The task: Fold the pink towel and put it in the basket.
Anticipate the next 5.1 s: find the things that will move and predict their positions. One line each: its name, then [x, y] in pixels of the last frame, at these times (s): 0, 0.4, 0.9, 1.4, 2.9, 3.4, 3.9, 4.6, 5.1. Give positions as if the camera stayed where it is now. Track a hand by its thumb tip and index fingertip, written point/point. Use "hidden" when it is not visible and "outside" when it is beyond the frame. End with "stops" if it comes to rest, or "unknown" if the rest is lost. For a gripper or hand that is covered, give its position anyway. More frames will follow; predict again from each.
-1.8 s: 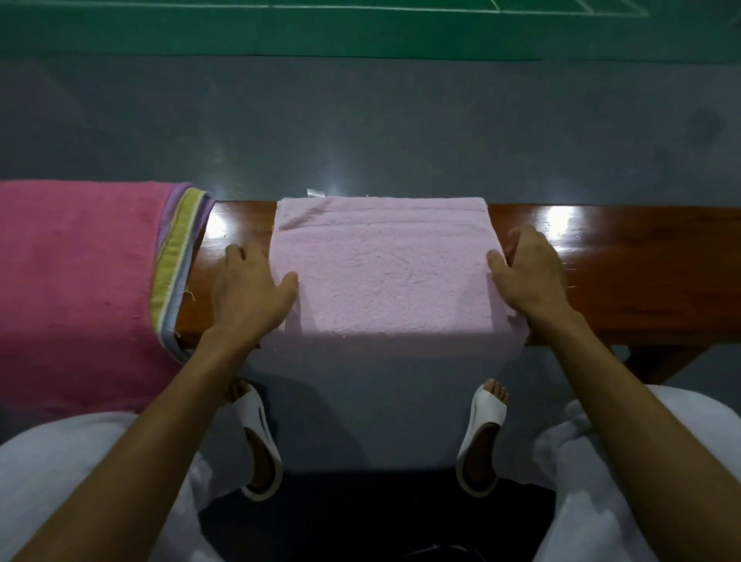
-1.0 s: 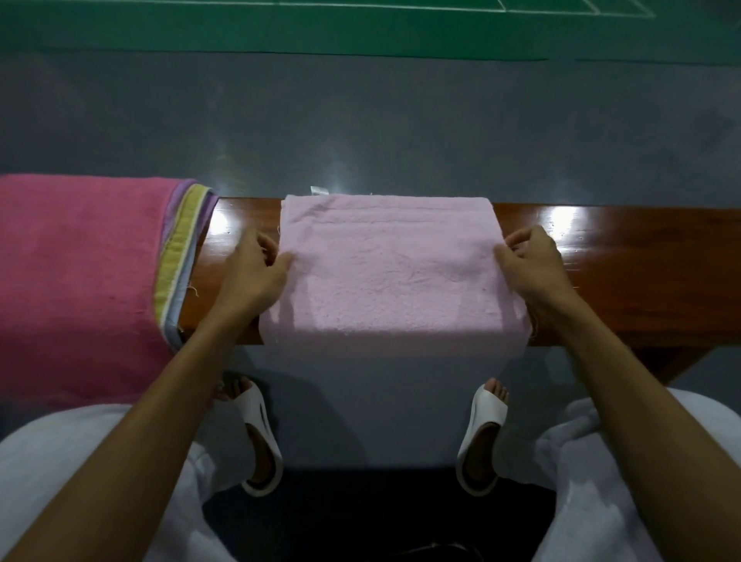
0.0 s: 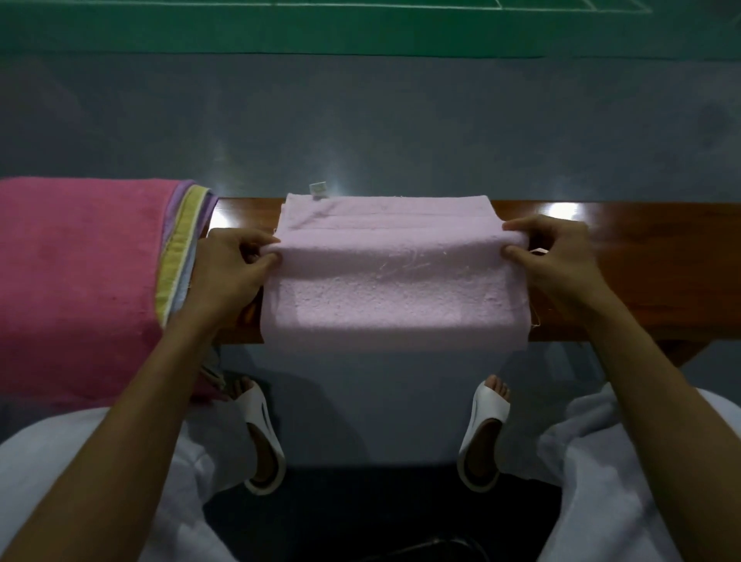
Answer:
light pink towel: [394, 267] [397, 267] [396, 168] [397, 255] [399, 265] [395, 265] [442, 264] [389, 268] [395, 266]
left hand: [277, 248]/[277, 233] [271, 220]/[267, 223] [250, 176]/[246, 162] [287, 292]/[285, 290] [344, 256]/[301, 220] [365, 267]/[343, 247] [396, 264]/[390, 253] [357, 251]/[358, 247] [350, 248]/[344, 233]
right hand: [503, 246]/[505, 223] [517, 225]/[520, 220] [544, 169]/[554, 152] [532, 287]/[526, 285] [443, 256]/[462, 220] [483, 243]/[514, 241] [537, 218]/[547, 223] [398, 219]/[399, 200] [433, 243]/[444, 252]

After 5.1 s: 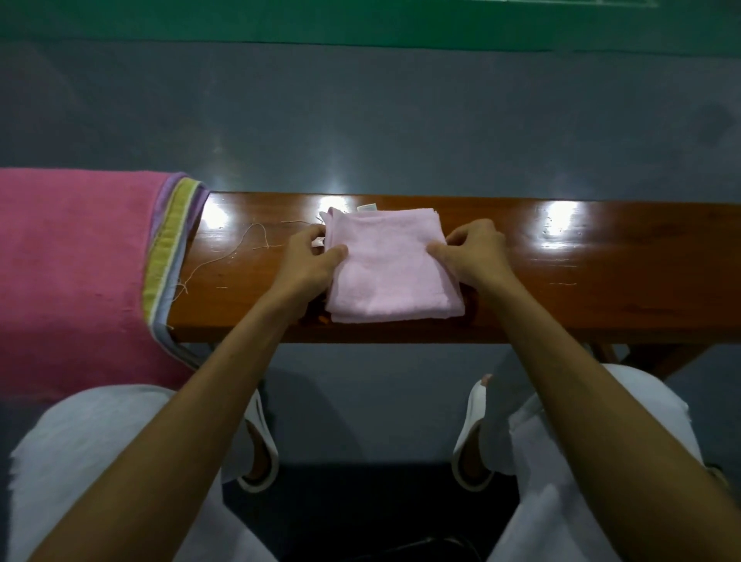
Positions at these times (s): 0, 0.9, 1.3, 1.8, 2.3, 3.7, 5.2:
light pink towel: [390, 265] [386, 262] [386, 262] [386, 262] [385, 267] [378, 261] [377, 255]
left hand: [343, 245]/[338, 230] [384, 256]/[374, 221] [375, 261]/[346, 220] [339, 254]/[346, 236] [357, 307]/[345, 267] [327, 236]/[318, 259] [325, 243]/[328, 239]
right hand: [429, 242]/[441, 252] [385, 263]/[388, 221] [404, 254]/[424, 215] [435, 230]/[452, 197] [417, 311]/[426, 266] [429, 233]/[437, 262] [430, 247]/[421, 233]

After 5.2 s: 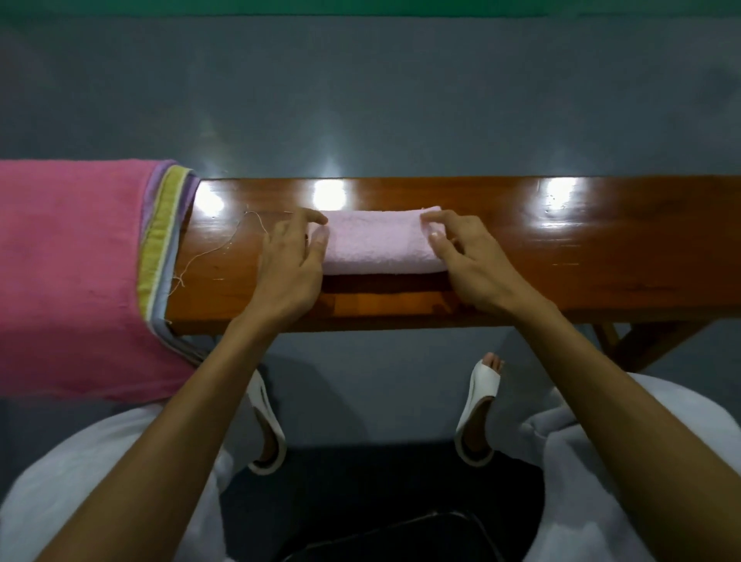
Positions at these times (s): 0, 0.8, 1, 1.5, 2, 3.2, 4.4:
light pink towel: [377, 241] [396, 255] [418, 258] [603, 281] outside outside outside
left hand: [324, 230]/[326, 226] [346, 248]/[345, 233] [363, 248]/[362, 235] [505, 254]/[510, 240] [668, 315]/[694, 300] outside outside
right hand: [433, 231]/[422, 217] [431, 248]/[433, 225] [456, 250]/[455, 225] [617, 264]/[615, 239] outside outside outside

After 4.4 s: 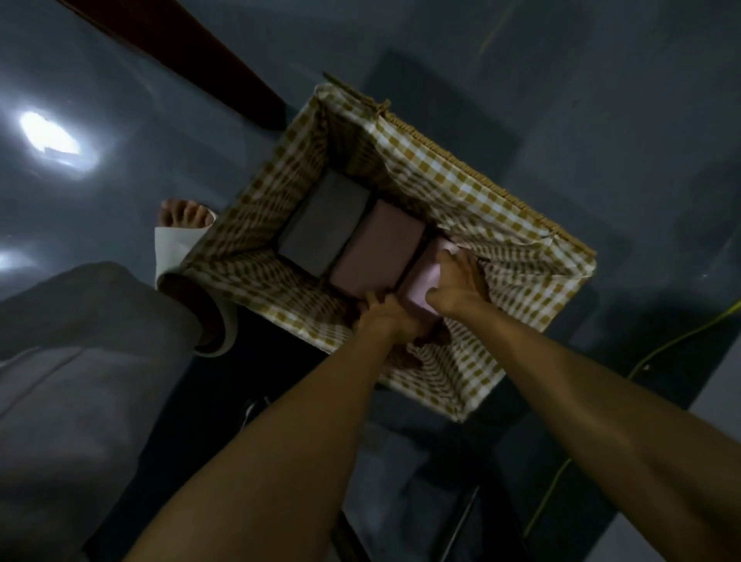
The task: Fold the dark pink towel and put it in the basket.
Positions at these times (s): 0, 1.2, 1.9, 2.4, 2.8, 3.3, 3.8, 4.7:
light pink towel: [424, 282] [349, 521] hidden hidden hidden hidden hidden hidden
right hand: [426, 291]/[442, 249] outside unknown

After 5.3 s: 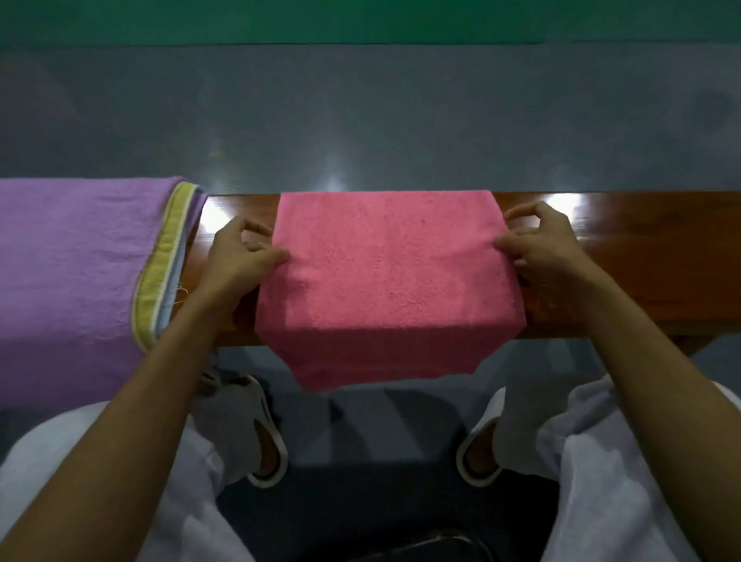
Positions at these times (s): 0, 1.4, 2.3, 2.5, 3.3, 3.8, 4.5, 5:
dark pink towel: [389, 282] [388, 279] [391, 120] [389, 163] [393, 265] stops
left hand: [290, 253]/[273, 236] [270, 240]/[260, 243] [233, 84]/[225, 80] [258, 159]/[246, 147] [259, 346]/[263, 341] [309, 239]/[314, 239] [339, 249]/[316, 211] [328, 264]/[305, 239]
right hand: [494, 242]/[502, 221] [503, 237]/[501, 228] [567, 85]/[569, 74] [536, 163]/[537, 157] [529, 321]/[531, 325] [476, 235]/[479, 244] [445, 245]/[468, 210] [460, 253]/[485, 227]

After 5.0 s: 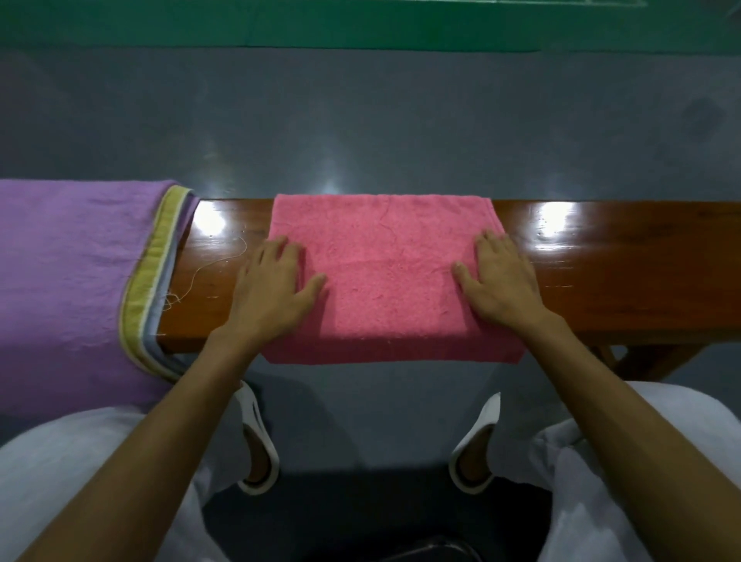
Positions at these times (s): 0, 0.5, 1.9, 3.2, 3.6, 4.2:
dark pink towel: [388, 278] [392, 277] [393, 278] [392, 219] [388, 241] [394, 265]
left hand: [322, 270]/[300, 245] [295, 252]/[276, 269] [291, 251]/[286, 223] [251, 174]/[254, 172] [267, 264]/[272, 257] [294, 237]/[285, 222]
right hand: [455, 260]/[481, 234] [492, 250]/[514, 252] [494, 261]/[490, 241] [526, 172]/[534, 161] [499, 256]/[517, 255] [493, 237]/[508, 230]

